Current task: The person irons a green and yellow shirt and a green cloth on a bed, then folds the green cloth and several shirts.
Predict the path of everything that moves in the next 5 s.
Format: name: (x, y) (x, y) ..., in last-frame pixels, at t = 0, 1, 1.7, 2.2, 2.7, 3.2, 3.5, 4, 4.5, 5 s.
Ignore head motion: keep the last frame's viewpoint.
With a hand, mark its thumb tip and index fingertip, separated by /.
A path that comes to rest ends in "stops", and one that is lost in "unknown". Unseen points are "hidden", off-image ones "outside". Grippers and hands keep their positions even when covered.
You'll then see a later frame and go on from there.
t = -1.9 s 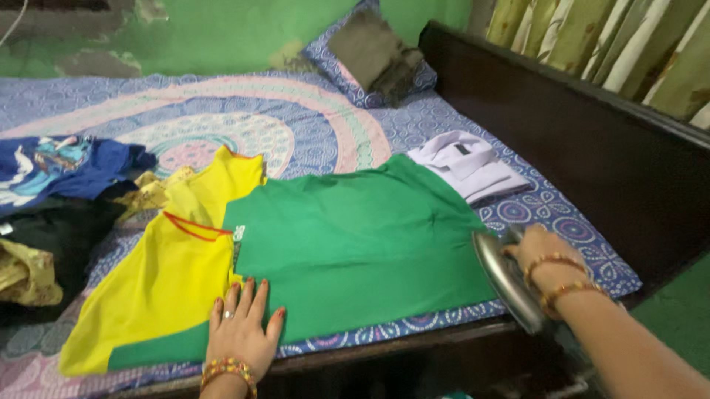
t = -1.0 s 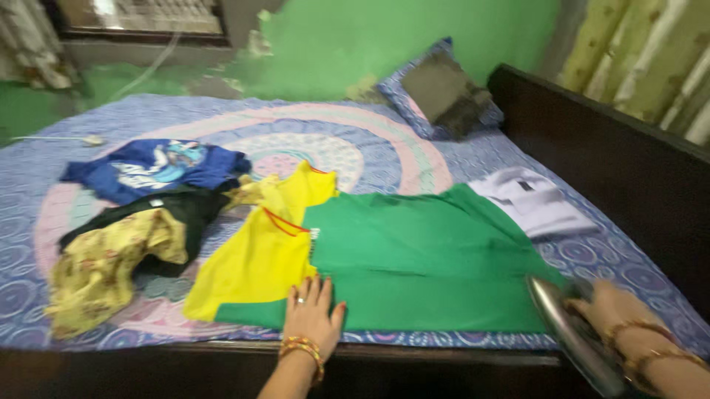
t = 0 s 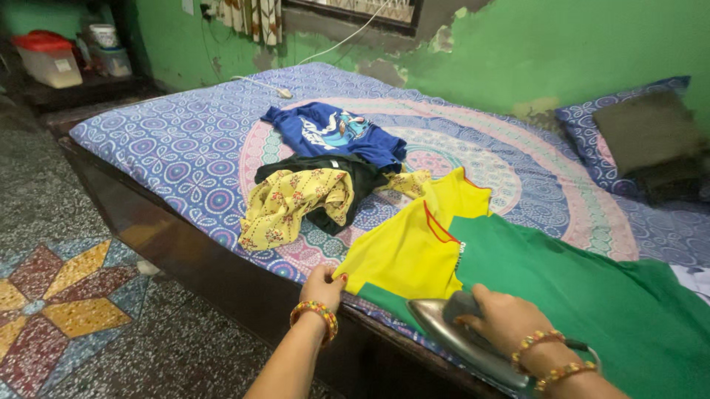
grey metal clothes iron: (466, 336) (414, 316) (402, 299) (408, 296) (455, 319) (452, 312) (467, 327) (500, 340) (524, 357) outside
green and yellow shirt: (516, 283) (513, 286) (514, 283) (510, 283) (515, 284) (518, 283) (513, 287) (516, 296) (508, 299) (493, 302)
left hand: (345, 276)/(338, 277) (345, 274)/(331, 281) (336, 272)/(329, 282) (332, 270)/(325, 282) (331, 270)/(322, 278) (330, 268)/(322, 278) (329, 273)/(318, 281) (329, 274)/(318, 281) (325, 272)/(314, 282) (323, 270)/(308, 275)
right hand: (461, 322)/(480, 306) (405, 297)/(431, 287) (398, 281)/(420, 275) (405, 277)/(428, 270) (459, 303)/(478, 294) (447, 287)/(470, 283) (463, 302)/(485, 298) (498, 313)/(526, 313) (532, 323)/(549, 326) outside

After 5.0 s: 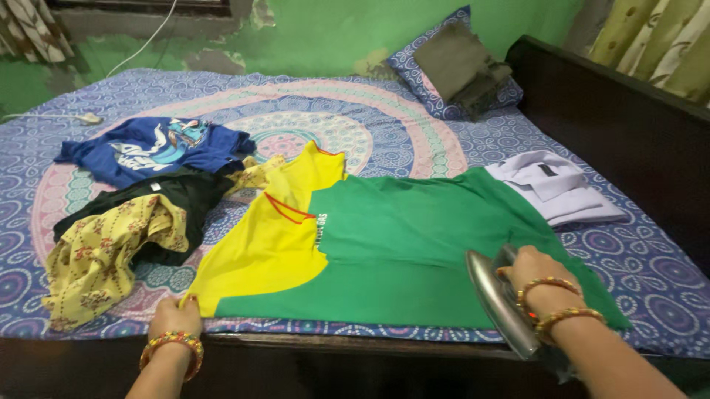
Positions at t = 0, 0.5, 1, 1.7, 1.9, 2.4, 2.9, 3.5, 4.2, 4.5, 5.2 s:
grey metal clothes iron: (505, 297) (529, 319) (611, 306) (610, 302) (621, 311) (640, 354) (509, 300) (438, 284) (427, 283) (421, 288) (408, 305)
green and yellow shirt: (383, 244) (385, 250) (385, 250) (385, 250) (385, 250) (385, 250) (385, 250) (396, 249) (392, 244) (399, 237) (394, 240)
left hand: (194, 292)/(181, 304) (350, 280)/(330, 255) (383, 286)/(357, 259) (384, 288)/(360, 259) (384, 287)/(359, 259) (382, 286)/(358, 257) (297, 261)/(284, 239) (279, 221)/(259, 201) (271, 223)/(278, 216) (249, 281)/(260, 275) (256, 282)/(241, 268)
right hand: (499, 272)/(525, 264) (522, 288)/(547, 281) (605, 275)/(632, 275) (605, 270)/(626, 279) (617, 276)/(641, 280) (629, 314)/(661, 307) (511, 275)/(537, 273) (447, 275)/(471, 270) (431, 273)/(462, 267) (424, 276)/(451, 269) (408, 288)/(434, 284)

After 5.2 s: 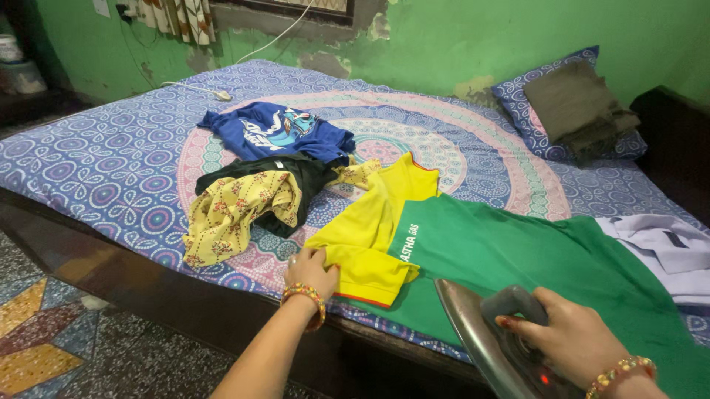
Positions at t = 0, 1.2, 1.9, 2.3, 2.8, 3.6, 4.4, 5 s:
grey metal clothes iron: (494, 336) (411, 285) (436, 292) (444, 294) (437, 292) (424, 286) (376, 270) (392, 269)
green and yellow shirt: (466, 266) (470, 255) (472, 254) (468, 255) (472, 252) (464, 243) stops
left hand: (336, 269)/(324, 253) (352, 246)/(356, 244) (371, 253)/(367, 246) (347, 221)/(346, 217) (329, 221)/(305, 218) (328, 253)/(338, 235) (321, 225)/(320, 231) (325, 238)/(320, 235)
right hand: (500, 319)/(527, 323) (420, 276)/(440, 264) (436, 277)/(466, 278) (448, 283)/(475, 280) (439, 277)/(468, 277) (425, 270)/(452, 269) (374, 250)/(391, 240) (389, 245)/(410, 240)

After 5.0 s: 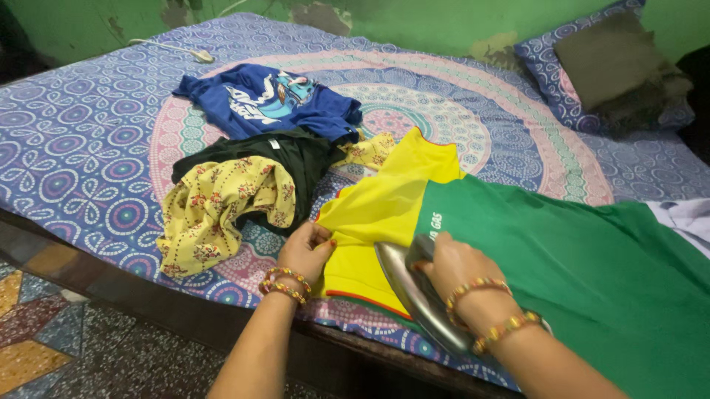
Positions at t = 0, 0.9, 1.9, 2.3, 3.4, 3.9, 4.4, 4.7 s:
grey metal clothes iron: (419, 290) (434, 287) (391, 320) (433, 348) outside outside outside outside
green and yellow shirt: (494, 246) (503, 251) (493, 262) (480, 266) (467, 254) stops
left hand: (332, 242)/(326, 238) (333, 243)/(326, 239) (327, 245)/(322, 241) (317, 250)/(310, 241) (490, 303)/(485, 262) (513, 318)/(537, 306) (506, 316)/(525, 311) (479, 309)/(467, 274)
right hand: (416, 261)/(441, 253) (430, 262)/(453, 252) (392, 304)/(413, 285) (458, 353)/(482, 334) outside outside outside outside

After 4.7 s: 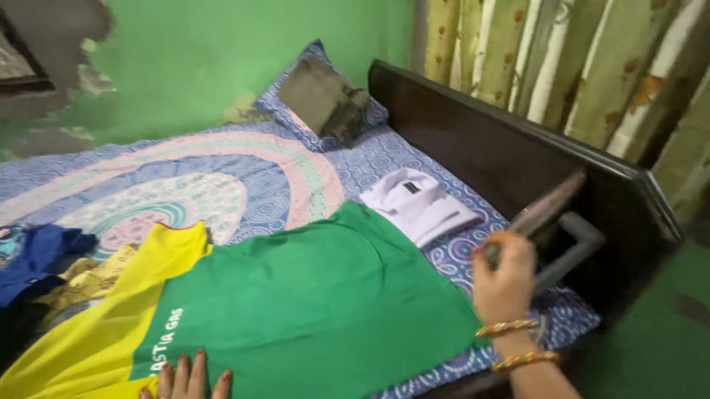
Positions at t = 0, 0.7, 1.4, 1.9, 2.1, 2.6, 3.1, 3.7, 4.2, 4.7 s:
green and yellow shirt: (266, 310) (266, 310) (266, 310) (266, 310) (274, 297) (279, 290) (285, 291) (279, 279) (272, 317) (278, 327)
folded lavender collared shirt: (417, 206) (409, 205) (399, 139) (392, 166) stops
left hand: (229, 364)/(199, 342) (252, 286)/(225, 274) (255, 286)/(232, 266) (240, 281)/(227, 269) (192, 276)/(187, 264) (193, 271)/(182, 261) (208, 260)/(217, 244) (149, 251)/(149, 247) (123, 344)/(116, 338) (121, 394)/(114, 396)
right hand: (477, 252)/(491, 242) (415, 220)/(421, 238) (402, 136)/(405, 136) (363, 206)/(363, 204) (359, 221)/(350, 207) (384, 190)/(382, 190) (382, 203)/(375, 196) (401, 186)/(399, 182) (431, 242)/(423, 236) (443, 261)/(444, 256)

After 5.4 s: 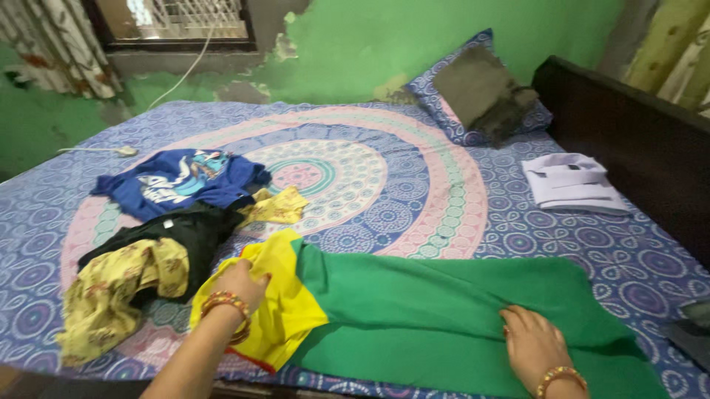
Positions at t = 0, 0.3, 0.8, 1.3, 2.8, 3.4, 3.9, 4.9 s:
green and yellow shirt: (405, 316) (401, 317) (403, 314) (406, 317) (396, 298) (399, 300) (392, 302) (392, 302)
left hand: (268, 276)/(249, 268) (265, 278)/(260, 277) (260, 299)/(270, 299) (270, 261)/(252, 270) (300, 265)/(295, 243) (303, 272)/(295, 246) (300, 273)/(293, 249) (383, 295)/(369, 270)
right hand: (508, 328)/(503, 309) (503, 327)/(499, 310) (506, 325)/(503, 307) (505, 326)/(501, 308) (559, 254)/(569, 256) (586, 255)/(597, 256) (534, 241)/(536, 247) (442, 313)/(465, 284)

